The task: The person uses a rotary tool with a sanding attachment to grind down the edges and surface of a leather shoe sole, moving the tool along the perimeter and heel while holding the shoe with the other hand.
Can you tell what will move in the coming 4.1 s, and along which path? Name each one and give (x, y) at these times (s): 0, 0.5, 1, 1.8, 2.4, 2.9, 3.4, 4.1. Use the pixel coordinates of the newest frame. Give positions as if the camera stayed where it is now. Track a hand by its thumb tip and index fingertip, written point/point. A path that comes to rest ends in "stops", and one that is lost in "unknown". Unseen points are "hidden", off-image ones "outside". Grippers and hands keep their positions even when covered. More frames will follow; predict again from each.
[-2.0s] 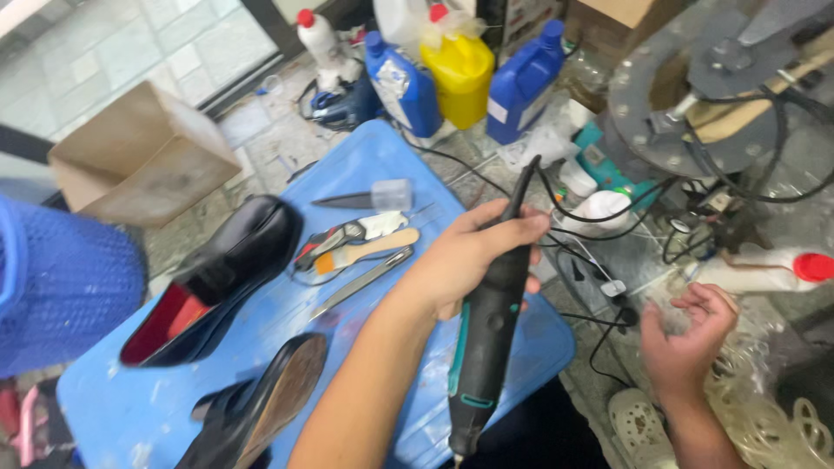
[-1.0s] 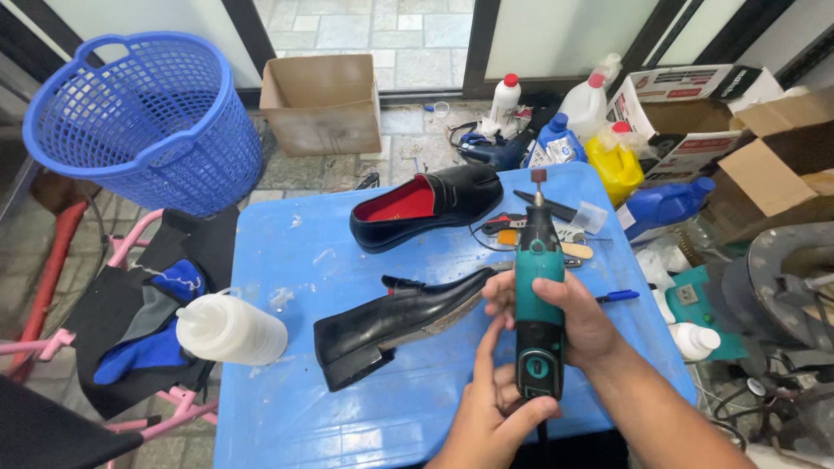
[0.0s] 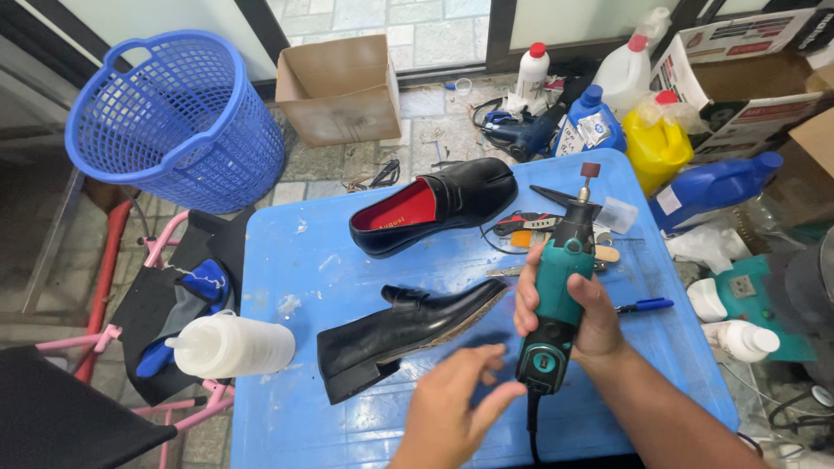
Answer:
teal and black rotary tool: (562, 289) (569, 279) (597, 280) (593, 271) (588, 282) (585, 295) (564, 335) (575, 327)
left hand: (524, 391)/(498, 339) (430, 322)/(411, 290) (389, 315)/(426, 266) (401, 310)/(428, 272) (400, 309)/(430, 270) (402, 308)/(429, 269) (402, 297)/(423, 275) (427, 373)/(377, 283)
right hand: (581, 281)/(531, 258) (570, 266)/(529, 248) (562, 309)/(544, 250) (569, 309)/(549, 242) (567, 318)/(544, 251) (563, 327)/(533, 257) (550, 328)/(502, 297) (561, 310)/(524, 285)

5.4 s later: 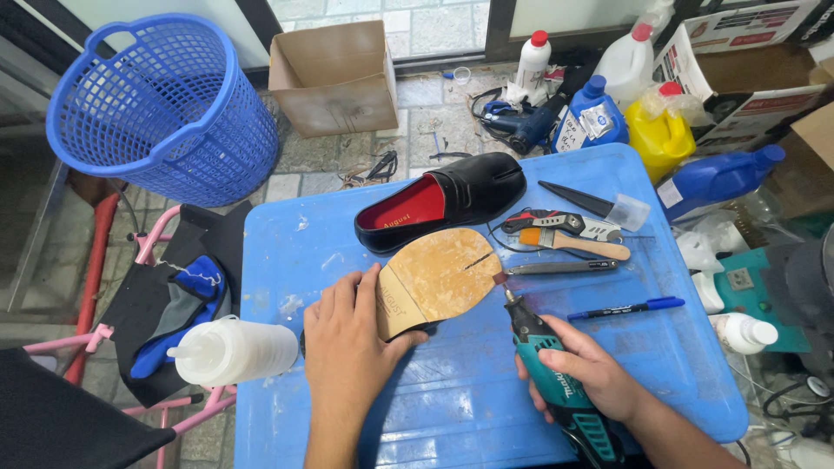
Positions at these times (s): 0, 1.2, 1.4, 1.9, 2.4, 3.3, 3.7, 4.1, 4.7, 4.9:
teal and black rotary tool: (558, 384) (544, 398) (557, 390) (549, 388) (549, 394) (544, 400) (536, 404) (542, 395) (535, 396) (512, 419)
right hand: (544, 353)/(519, 338) (524, 368)/(501, 344) (531, 354)/(511, 338) (529, 358)/(509, 340) (531, 370)/(508, 343) (527, 377)/(506, 341) (519, 381)/(496, 345) (520, 370)/(499, 347) (512, 376)/(495, 349) (491, 398)/(479, 363)

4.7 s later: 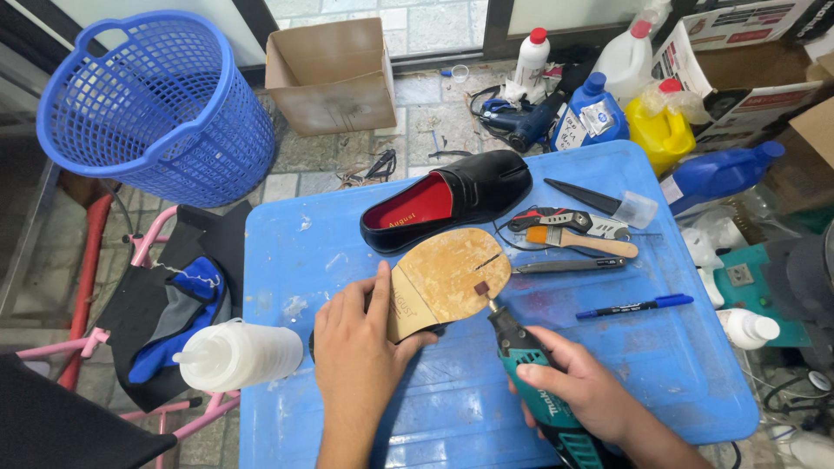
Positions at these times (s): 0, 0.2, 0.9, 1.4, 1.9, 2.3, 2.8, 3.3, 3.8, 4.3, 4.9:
teal and black rotary tool: (542, 395) (520, 417) (550, 392) (540, 398) (537, 409) (530, 411) (521, 411) (517, 415) (521, 411) stops
right hand: (519, 374)/(500, 348) (499, 397)/(485, 363) (532, 371)/(508, 331) (518, 376)/(500, 341) (517, 382)/(498, 346) (510, 386)/(493, 351) (499, 390)/(486, 362) (494, 396)/(480, 365) (502, 394)/(483, 366) stops

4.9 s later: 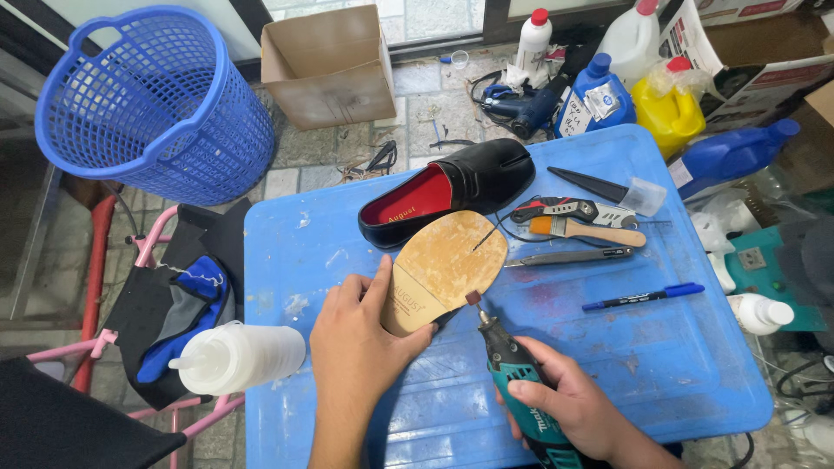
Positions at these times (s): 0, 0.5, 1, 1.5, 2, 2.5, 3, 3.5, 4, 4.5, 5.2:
teal and black rotary tool: (530, 409) (528, 408) (523, 416) (521, 410) (558, 389) (563, 378) (558, 383) (542, 394) (537, 403) (541, 393) (533, 408)
right hand: (513, 387)/(491, 356) (510, 387)/(488, 356) (507, 391)/(486, 363) (506, 389)/(484, 351) (542, 372)/(516, 327) (542, 363)/(518, 329) (534, 368)/(511, 329) (524, 377)/(506, 342) (518, 381)/(501, 343) (523, 378)/(500, 340) (516, 386)/(498, 349)

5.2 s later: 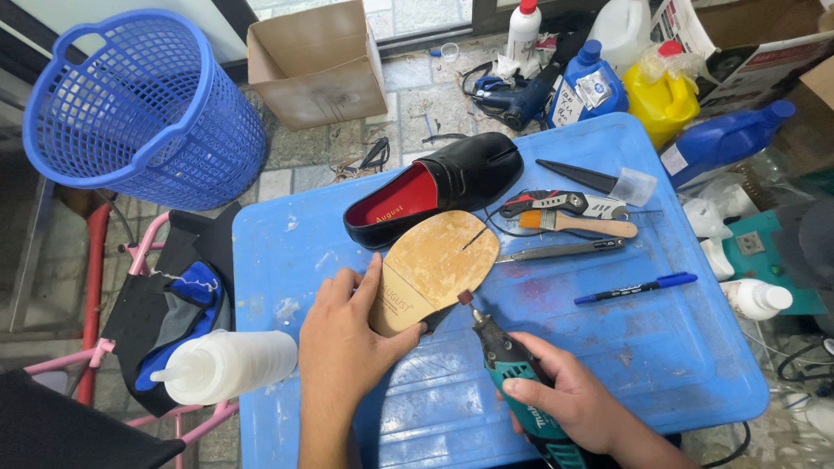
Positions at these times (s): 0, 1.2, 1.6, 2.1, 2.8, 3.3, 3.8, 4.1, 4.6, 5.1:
teal and black rotary tool: (528, 405) (607, 370) (597, 368) (585, 366) (572, 382) (560, 393) (565, 387) (559, 390) (595, 363) (584, 378)
black loafer with tan leather sole: (410, 287) (420, 281) (421, 276) stops
left hand: (419, 333)/(375, 250) (425, 330)/(396, 245) (425, 326)/(391, 242) (426, 324)/(387, 241) (427, 321)/(390, 240) stops
right hand: (509, 384)/(492, 346) (594, 356)/(558, 333) (581, 353)/(550, 328) (566, 348)/(539, 322) (554, 364)/(527, 329) (546, 373)/(519, 334) (547, 368)/(525, 337) (544, 372)/(520, 336) (572, 345)/(548, 319) (564, 358)/(536, 326)

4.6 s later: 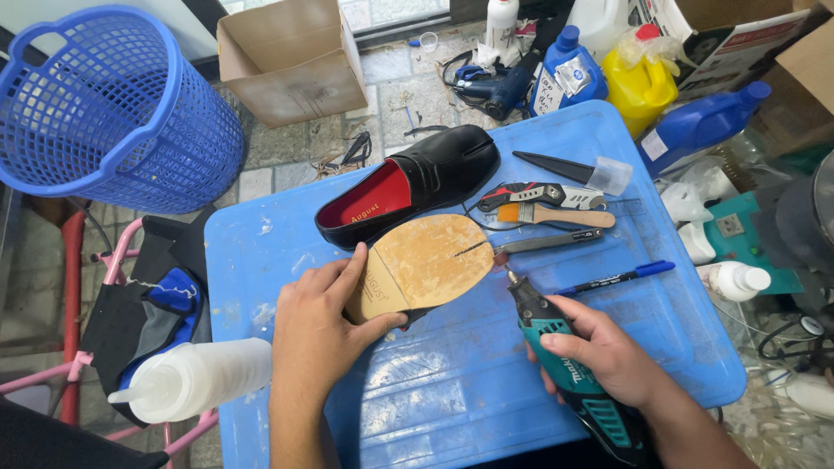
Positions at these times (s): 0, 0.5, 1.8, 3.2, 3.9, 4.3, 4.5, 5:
teal and black rotary tool: (567, 357) (557, 372) (550, 371) (560, 352) (556, 356) (552, 361) (554, 356) (540, 374)
left hand: (403, 326)/(360, 246) (403, 325)/(361, 245) (400, 322)/(360, 243) (403, 327)/(357, 248) (404, 330)/(358, 251) (402, 335)/(354, 263) stops
right hand: (544, 340)/(522, 314) (536, 354)/(510, 321) (532, 353)/(508, 319) (541, 331)/(517, 303) (534, 338)/(512, 312) (530, 344)/(508, 310) (532, 338)/(511, 303) (518, 355)/(496, 324)

